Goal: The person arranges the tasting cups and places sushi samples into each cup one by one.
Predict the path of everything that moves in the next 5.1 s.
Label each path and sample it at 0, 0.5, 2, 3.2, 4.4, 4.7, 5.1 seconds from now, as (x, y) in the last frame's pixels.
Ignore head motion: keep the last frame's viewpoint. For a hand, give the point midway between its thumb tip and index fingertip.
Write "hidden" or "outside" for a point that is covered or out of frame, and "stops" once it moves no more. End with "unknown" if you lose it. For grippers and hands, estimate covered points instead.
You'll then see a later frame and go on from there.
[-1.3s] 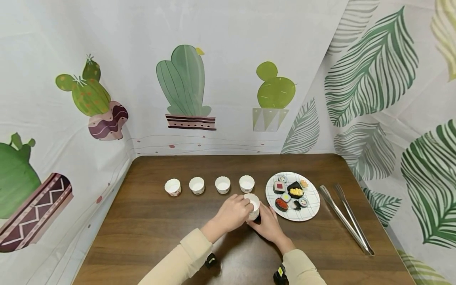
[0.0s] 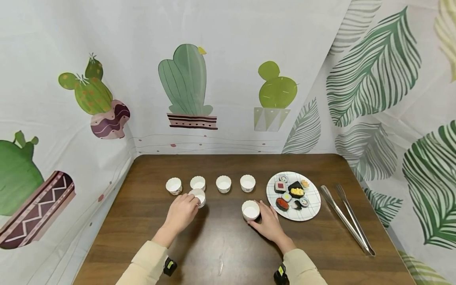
white paper cup: (197, 199) (179, 205) (168, 211) stops
left hand: (197, 206) (179, 212) (172, 215) (214, 202) (254, 217) stops

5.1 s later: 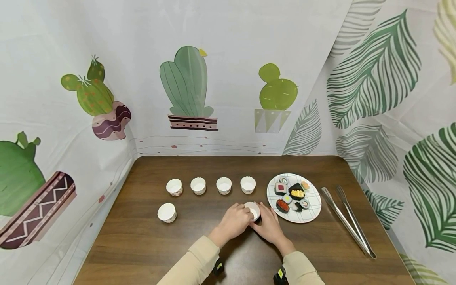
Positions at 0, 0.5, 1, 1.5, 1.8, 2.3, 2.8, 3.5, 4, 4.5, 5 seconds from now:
white paper cup: (252, 211) (253, 210) (254, 208) (250, 202) (240, 201) (217, 203) (202, 207) (197, 210) stops
left hand: (253, 221) (254, 220) (252, 219) (248, 211) (239, 209) (217, 210) (201, 214) (197, 218) (197, 219) (203, 213) (219, 207)

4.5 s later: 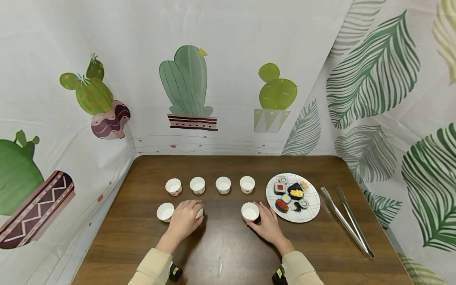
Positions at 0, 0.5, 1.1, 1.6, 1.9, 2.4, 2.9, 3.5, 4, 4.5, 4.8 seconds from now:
white paper cup: (250, 211) (250, 211) (250, 211) (250, 211) (252, 211) (252, 211) (251, 209) (247, 201) (233, 201) (226, 208) (225, 209)
left hand: (203, 212) (219, 206) (246, 212) (255, 219) (254, 221) (251, 220) (252, 218) (246, 209) (233, 208) (226, 215) (225, 216)

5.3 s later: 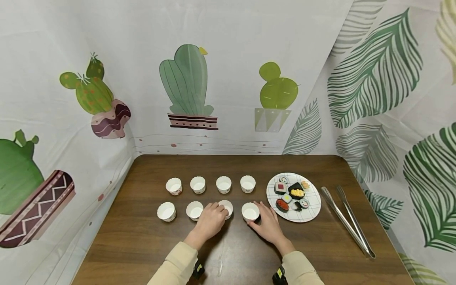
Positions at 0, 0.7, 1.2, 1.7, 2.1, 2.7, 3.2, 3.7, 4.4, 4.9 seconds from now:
left hand: (225, 216) (225, 215) (224, 215) (212, 208) (205, 203) (192, 195) (186, 187) (181, 182) (176, 184) (176, 183)

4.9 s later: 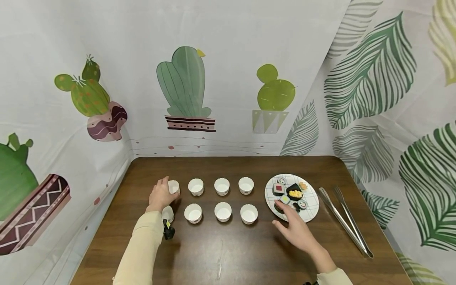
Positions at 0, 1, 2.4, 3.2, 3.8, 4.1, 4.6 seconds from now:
right hand: (276, 213) (313, 215) (350, 220) (353, 226) (355, 229) (357, 229) (359, 228)

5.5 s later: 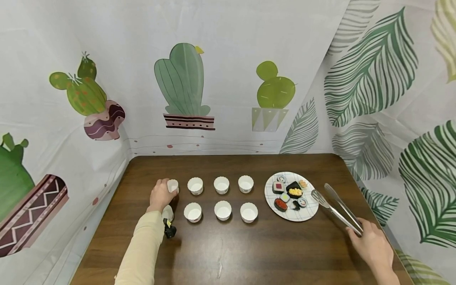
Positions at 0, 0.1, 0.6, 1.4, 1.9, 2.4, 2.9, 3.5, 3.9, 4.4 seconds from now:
metal tongs: (347, 219) (345, 219) (338, 224) (336, 224) (332, 222) (332, 222) (333, 222) (332, 217) (328, 214) (311, 205)
round sushi roll with pink center: (302, 202) (302, 202) (302, 202) (302, 202) (303, 202) (303, 201) (305, 200) (303, 197) (299, 193) (283, 187)
right hand: (358, 226) (356, 226) (348, 231) (345, 232) (342, 230) (341, 230) (344, 229) (344, 225) (340, 221) (323, 212)

